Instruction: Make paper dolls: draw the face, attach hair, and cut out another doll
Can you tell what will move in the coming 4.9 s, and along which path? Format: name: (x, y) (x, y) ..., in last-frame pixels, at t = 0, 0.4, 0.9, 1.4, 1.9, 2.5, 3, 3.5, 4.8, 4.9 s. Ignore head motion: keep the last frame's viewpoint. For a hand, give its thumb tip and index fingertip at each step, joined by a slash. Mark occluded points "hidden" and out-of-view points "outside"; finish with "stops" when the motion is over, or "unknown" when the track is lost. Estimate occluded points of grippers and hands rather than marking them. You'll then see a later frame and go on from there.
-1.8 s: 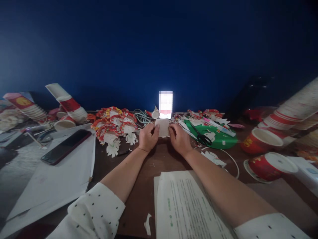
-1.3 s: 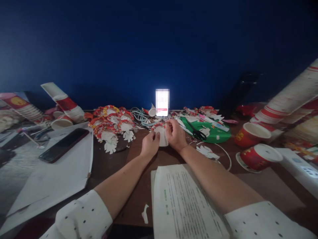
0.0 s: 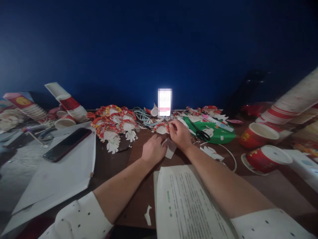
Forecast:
white paper doll body cutout: (212, 153) (212, 153) (212, 153) (212, 153) (212, 153) (207, 152) (192, 118) (171, 130) (165, 133) (166, 134)
thin wooden stick: hidden hidden hidden (180, 138) (174, 124) stops
left hand: (165, 142)/(165, 139) (167, 143)/(167, 144) (168, 147)/(171, 144) (170, 145)/(172, 144) (170, 145)/(172, 144) (170, 145)/(172, 144) (171, 144)/(172, 144) (167, 132)/(164, 133) (166, 136)/(165, 135) (166, 137)/(165, 136)
right hand: (170, 125)/(168, 124) (168, 127)/(166, 126) (168, 127)/(166, 127) (177, 130)/(178, 133) (212, 151)/(210, 148) (211, 151)/(210, 149) (189, 120)/(191, 121) (170, 131)/(170, 132) (168, 134)/(169, 133) (168, 134)/(169, 133)

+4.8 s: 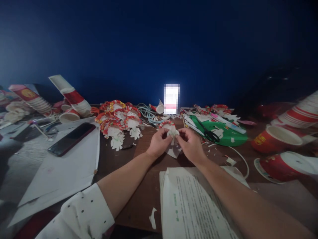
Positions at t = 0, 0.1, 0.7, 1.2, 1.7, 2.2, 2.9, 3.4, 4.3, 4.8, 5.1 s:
white paper doll body cutout: (172, 132) (173, 133) (174, 135) (175, 138) (172, 140) (169, 145) (172, 155) (172, 159) stops
paper doll head with red hair: (167, 125) (167, 125) (167, 125) (168, 127) (169, 127) (167, 120) (171, 128) (170, 131) stops
left hand: (173, 136)/(171, 134) (172, 137)/(172, 135) (170, 137)/(172, 134) (161, 124)/(157, 121) (163, 127)/(161, 122) (161, 123)/(159, 119) (164, 128)/(163, 122) (163, 118)/(162, 113) (171, 104)/(170, 92) (167, 131)/(170, 125) (166, 134)/(172, 132)
right hand: (175, 134)/(176, 132) (175, 134)/(176, 132) (176, 136)/(176, 131) (177, 137)/(176, 130) (175, 140)/(172, 134) (172, 141)/(169, 138) (168, 146)/(174, 151) (177, 132)/(176, 136) (177, 131)/(177, 137) (174, 136)/(174, 141) (172, 141)/(174, 146)

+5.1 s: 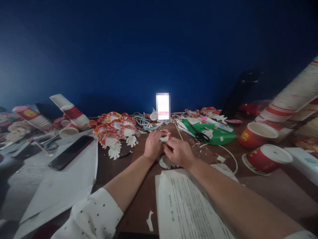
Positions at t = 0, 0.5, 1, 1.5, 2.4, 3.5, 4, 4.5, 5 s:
left hand: (159, 139)/(165, 137) (164, 144)/(169, 146) (165, 145)/(171, 146) (166, 146)/(171, 146) (166, 150)/(174, 152) (167, 151)/(175, 152) (169, 150)/(175, 152) (169, 150)/(175, 152) (148, 133)/(153, 131)
right hand: (165, 145)/(167, 149) (183, 135)/(183, 136) (191, 130)/(189, 126) (185, 140)/(185, 140) (184, 141)/(185, 140) (185, 141)/(188, 145) (183, 140)/(187, 144) (182, 139)/(187, 143) (181, 138)/(186, 141)

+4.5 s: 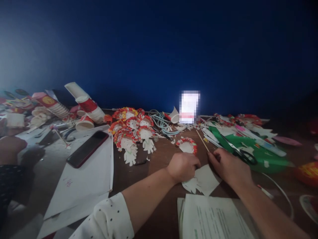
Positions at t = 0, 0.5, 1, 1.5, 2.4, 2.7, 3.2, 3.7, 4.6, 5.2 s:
paper doll head with red hair: (187, 147) (187, 147) (187, 147) (187, 147) (190, 149) (191, 150) (193, 153) (191, 150) stops
black and clear pen: hidden hidden hidden (213, 167) (213, 160) (213, 160) (223, 164) (214, 165) (208, 163) (207, 163)
left hand: (193, 165)/(200, 169) (169, 140)/(173, 137) (164, 137)/(166, 136) (208, 172)/(217, 166) (177, 146)/(182, 134) (177, 146)/(181, 136) (185, 163)/(187, 163) (188, 165)/(190, 160) (188, 167)/(190, 163) (187, 166)/(189, 164)
right hand: (210, 153)/(215, 159) (209, 152)/(213, 156) (211, 152)/(212, 155) (214, 152)/(198, 158) (204, 152)/(199, 143) (204, 152)/(201, 142) (207, 156)/(202, 149) (199, 158)/(196, 153) (195, 158)/(192, 153) (195, 158)/(191, 153)

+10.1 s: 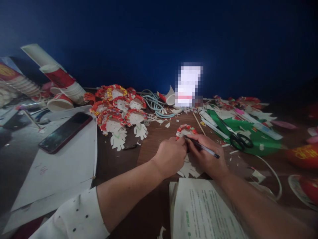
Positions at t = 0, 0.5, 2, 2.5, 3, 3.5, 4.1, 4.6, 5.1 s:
black and clear pen: (202, 146) (203, 146) (208, 144) (218, 148) (212, 147) (211, 144) (211, 146) stops
left hand: (181, 151)/(182, 149) (182, 151)/(183, 149) (182, 149)/(183, 146) (181, 150)/(187, 142) (180, 150)/(185, 145) (180, 150)/(187, 141) stops
right hand: (190, 142)/(187, 136) (189, 142)/(187, 136) (193, 139)/(191, 135) (199, 139)/(198, 136) (198, 140)/(195, 137) (198, 140)/(196, 137) (198, 140)/(194, 137) (196, 140)/(193, 136) (194, 140)/(193, 136)

